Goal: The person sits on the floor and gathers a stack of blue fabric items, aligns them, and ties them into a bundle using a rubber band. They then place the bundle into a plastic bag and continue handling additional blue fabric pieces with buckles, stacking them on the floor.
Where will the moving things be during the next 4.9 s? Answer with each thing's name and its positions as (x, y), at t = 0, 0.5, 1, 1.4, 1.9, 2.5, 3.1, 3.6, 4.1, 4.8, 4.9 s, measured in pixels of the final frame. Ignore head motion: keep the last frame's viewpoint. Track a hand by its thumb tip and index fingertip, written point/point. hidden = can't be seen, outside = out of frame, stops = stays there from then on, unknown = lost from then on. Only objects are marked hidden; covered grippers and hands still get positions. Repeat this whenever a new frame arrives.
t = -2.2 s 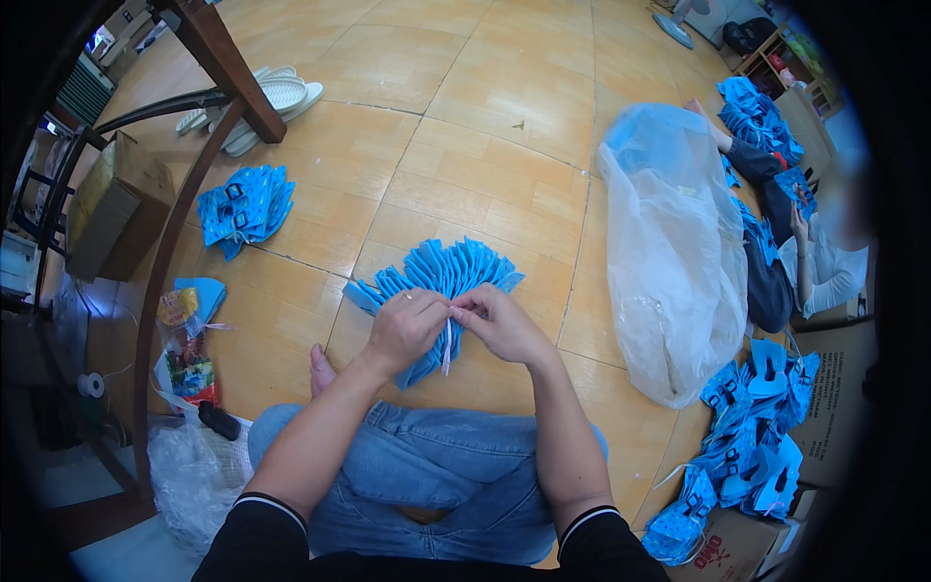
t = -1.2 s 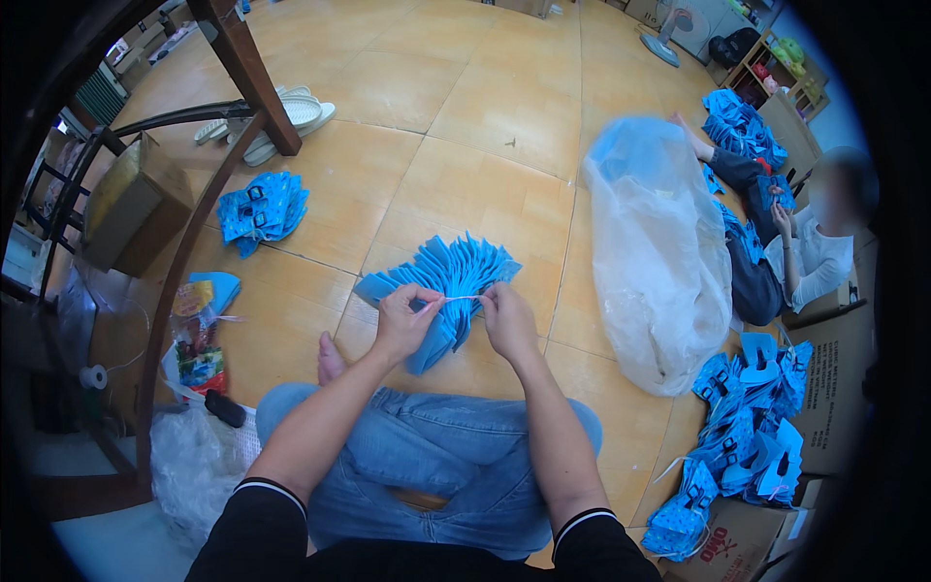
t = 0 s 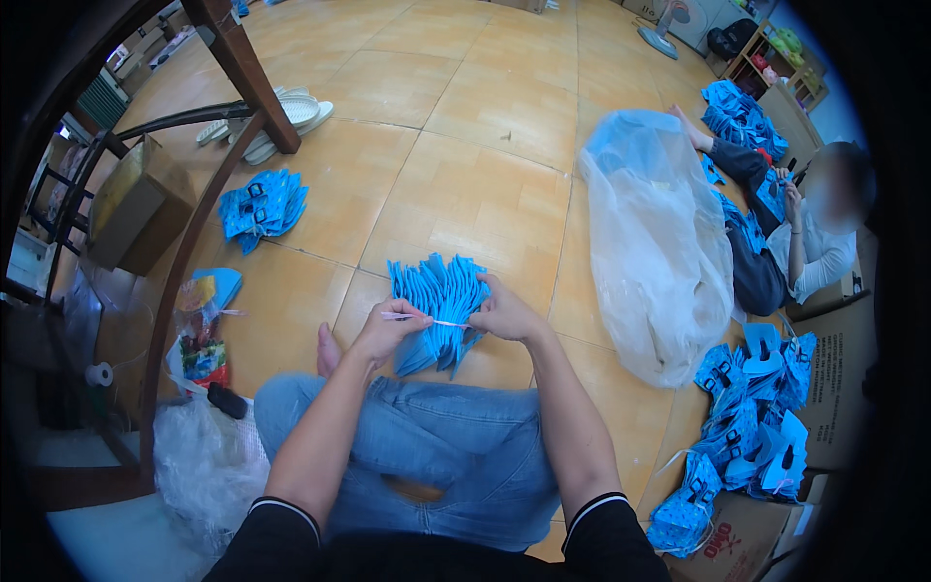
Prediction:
bundle of blue fabric pieces: (438, 308) (434, 310) (432, 316) (432, 335) (435, 331) (439, 322) (433, 323) (440, 323) stops
pink tie string: (441, 322) (443, 325) (443, 320) (451, 339) (453, 335) (446, 336) (438, 336) (443, 341) stops
left hand: (429, 320)/(422, 318) (424, 319)/(414, 314) (449, 302)/(457, 253) (448, 323)/(443, 315) (456, 300)/(451, 295) (432, 297)/(440, 299) (403, 300)/(412, 302) (415, 301)/(424, 305) (434, 310)/(442, 313) (415, 307)/(424, 309) (414, 308)/(423, 310)
right hand: (471, 322)/(479, 276) (466, 328)/(472, 280) (468, 321)/(467, 284) (478, 337)/(470, 302) (470, 338)/(466, 311) (472, 347)/(472, 344) (470, 348)/(460, 348) (469, 327)/(464, 337) (463, 329)/(459, 340) (469, 330)/(464, 345) (469, 330)/(467, 345)

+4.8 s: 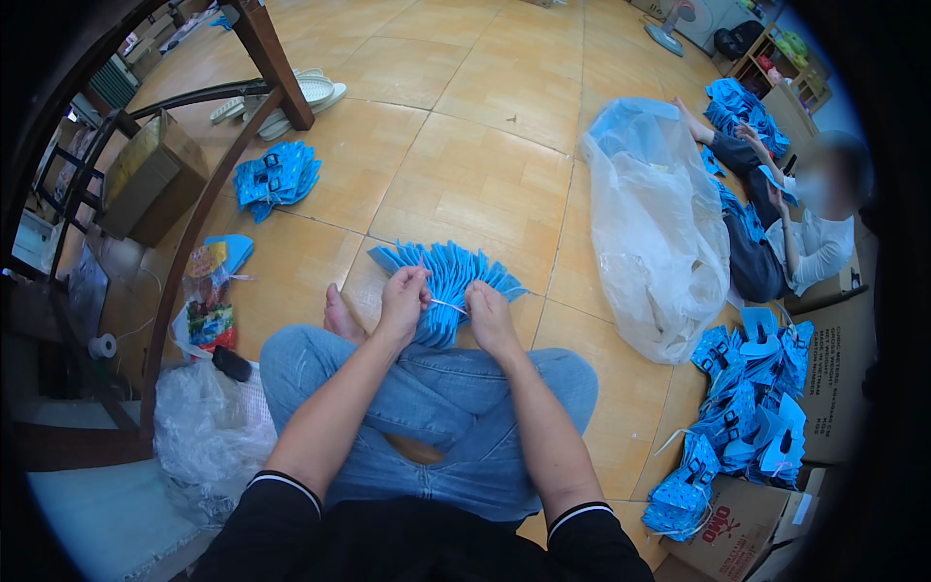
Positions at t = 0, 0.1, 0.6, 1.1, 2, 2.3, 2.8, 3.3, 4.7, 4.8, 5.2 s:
bundle of blue fabric pieces: (447, 287) (446, 287) (459, 286) (465, 284) (466, 289) (465, 286) (456, 283) (472, 291) (472, 292) (466, 290) (473, 286)
pink tie string: (447, 304) (447, 305) (452, 295) (468, 289) (459, 310) (472, 294) (478, 293) (480, 309) (462, 301) (456, 300) (465, 300)
left hand: (422, 269)/(430, 272) (421, 269)/(429, 272) (444, 279)/(450, 279) (463, 307)/(463, 300) (450, 285)/(453, 287) (469, 295)/(472, 298) (474, 314)/(478, 316) (470, 302)/(471, 304) (448, 285)/(448, 282) (438, 281)/(437, 277) (444, 269)/(452, 270)
right hand: (473, 291)/(468, 307) (473, 291)/(471, 306) (455, 299)/(464, 301) (467, 296)/(466, 302) (473, 305)/(473, 300) (482, 297)/(479, 298) (486, 273)/(479, 262) (493, 314)/(490, 309) (472, 310)/(477, 310) (471, 313)/(476, 312) (468, 307)/(471, 301)

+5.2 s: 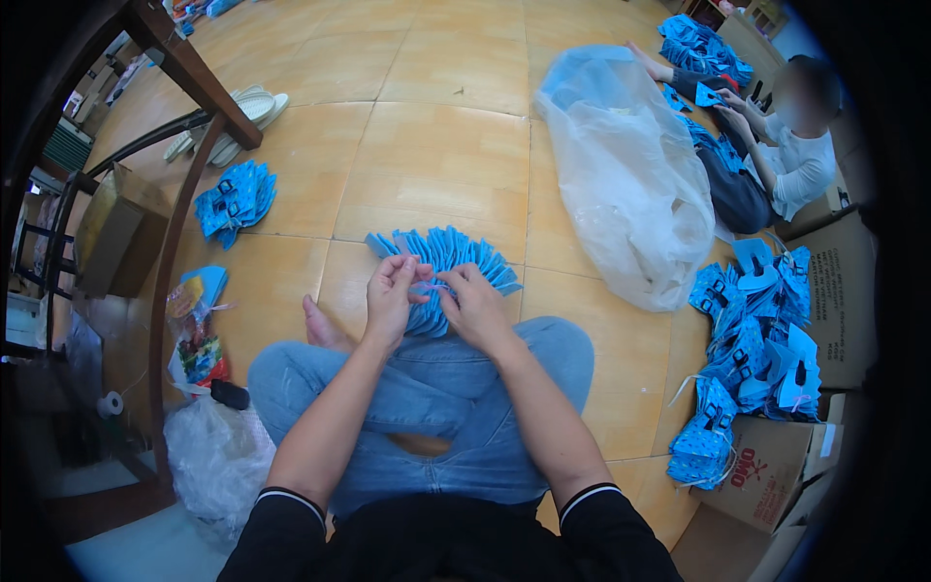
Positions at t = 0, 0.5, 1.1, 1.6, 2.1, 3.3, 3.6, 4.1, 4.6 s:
bundle of blue fabric pieces: (439, 271) (449, 269) (453, 267) (711, 266) (681, 340) (692, 362) stops
pink tie string: (435, 287) (404, 280) (428, 244) (737, 282) (686, 353) (695, 383) stops
large translucent plastic bag: (630, 178) (630, 178) (630, 178) (630, 178) (630, 178) (610, 205) (593, 208) (620, 239) (652, 237)
stack of blue fabric pieces with buckles: (583, 79) (583, 79) (583, 79) (583, 79) (583, 79) (584, 141) (559, 138) (632, 193) (672, 212)
left hand: (409, 258)/(419, 258) (400, 253)/(405, 253) (332, 289)/(329, 273) (327, 291)/(326, 284) (344, 308)/(340, 298) (619, 275)/(662, 243) (561, 348)/(563, 302) (529, 250)/(500, 213) (516, 219)/(502, 199)
right hand: (442, 292)/(444, 285) (424, 292)/(428, 291) (446, 259)/(449, 262) (769, 302)/(765, 293) (713, 353)/(726, 349) (559, 176)/(561, 169) (537, 158)/(541, 151) (672, 212)/(665, 208) (748, 231)/(750, 215)

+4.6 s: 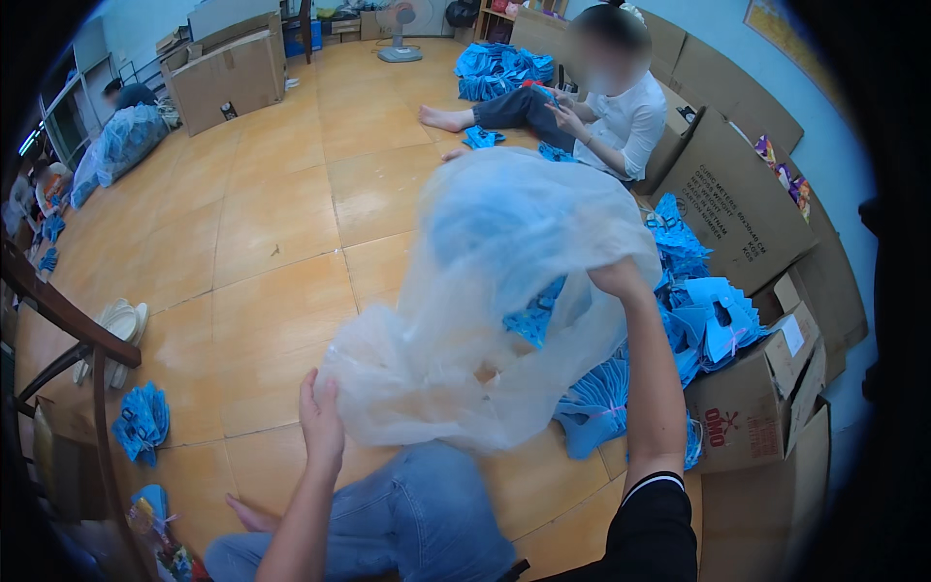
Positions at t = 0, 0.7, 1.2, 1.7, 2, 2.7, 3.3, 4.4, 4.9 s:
large translucent plastic bag: (492, 306) (435, 316) (438, 302) (401, 341) (404, 370) (427, 363) (461, 316) (432, 330) (468, 337)
stack of blue fabric pieces with buckles: (516, 255) (510, 348) (609, 345) (668, 310) (641, 307) (254, 534) (184, 490) (233, 456) (244, 442)
white tie string: hidden hidden (544, 372) (593, 334) (535, 321) (253, 495) hidden hidden hidden
left hand: (334, 382)/(318, 366) (339, 240)/(355, 252) (345, 196)/(360, 197) (326, 297)/(327, 289) (324, 354)/(312, 345) (239, 488)/(275, 462) (173, 496)/(196, 468) (247, 438)/(221, 435) (258, 434)/(238, 434)
right hand: (576, 250)/(571, 231) (597, 334)/(587, 327) (695, 294)/(680, 295) (696, 356)/(676, 340) (716, 259)/(680, 237) (417, 413)/(420, 379) (448, 287)/(470, 242) (330, 336)/(336, 290) (324, 360)/(332, 329)

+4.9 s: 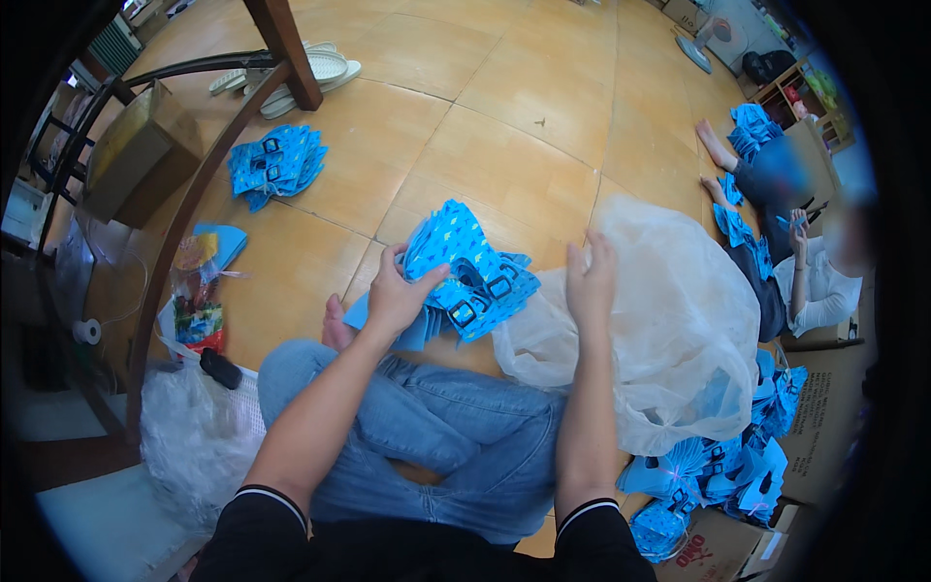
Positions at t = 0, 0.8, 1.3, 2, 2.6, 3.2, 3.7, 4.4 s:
stack of blue fabric pieces with buckles: (458, 276) (441, 291) (439, 293) (450, 293) (448, 295) (413, 287) stops
white tie string: hidden (450, 250) (462, 256) (496, 245) (409, 231) (339, 224) (321, 236) hidden
left hand: (444, 270)/(406, 250) (461, 274)/(440, 235) (462, 269)/(453, 245) (461, 272)/(456, 249) (444, 240)/(432, 245) (389, 223)/(396, 240) (344, 226)/(361, 240) (240, 401)/(247, 398)
right hand: (560, 257)/(581, 238) (488, 269)/(504, 252) (475, 259)/(476, 240) (527, 238)/(521, 234) (504, 280)/(498, 265) (445, 296)/(457, 268) (453, 289)/(468, 274) (464, 292)/(477, 278)

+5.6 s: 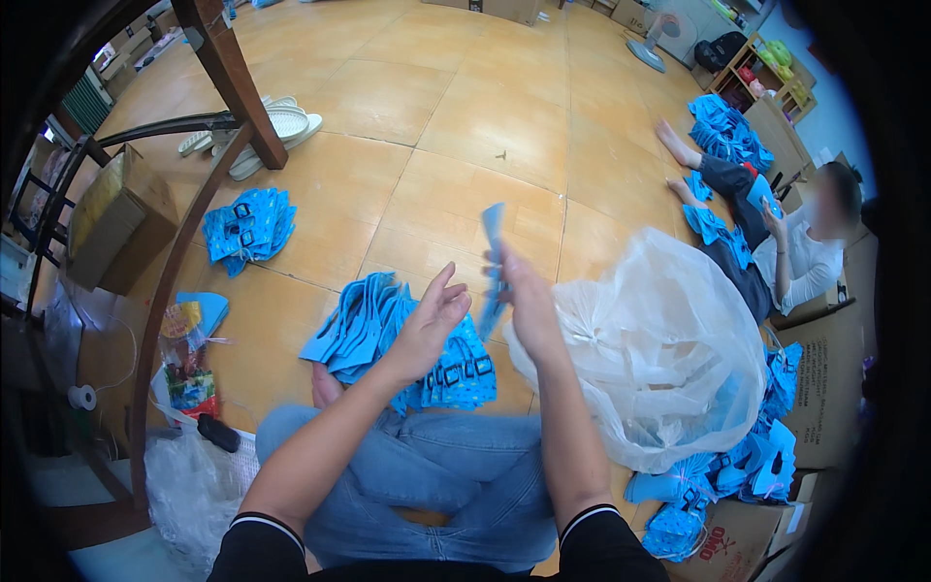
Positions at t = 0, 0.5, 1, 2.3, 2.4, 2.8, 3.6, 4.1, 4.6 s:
blue patterned piece with two buckles: (493, 272) (457, 277) (459, 258) (471, 297) (471, 296) (440, 269) (450, 270) (479, 257) (475, 252)
left hand: (460, 301)/(457, 280) (434, 273)/(443, 267) (430, 263)/(427, 250) (452, 293)/(470, 293) (451, 291)/(469, 292) (420, 266)/(438, 255) (447, 288)/(458, 278) (415, 261)/(414, 255) (399, 255)/(398, 243)
right hand: (510, 264)/(488, 253) (504, 267)/(502, 254) (517, 264)/(516, 257) (494, 281)/(484, 282) (493, 279)/(484, 277) (447, 308)/(475, 257) (516, 270)/(489, 261) (534, 263)/(528, 253) (545, 262)/(535, 253)

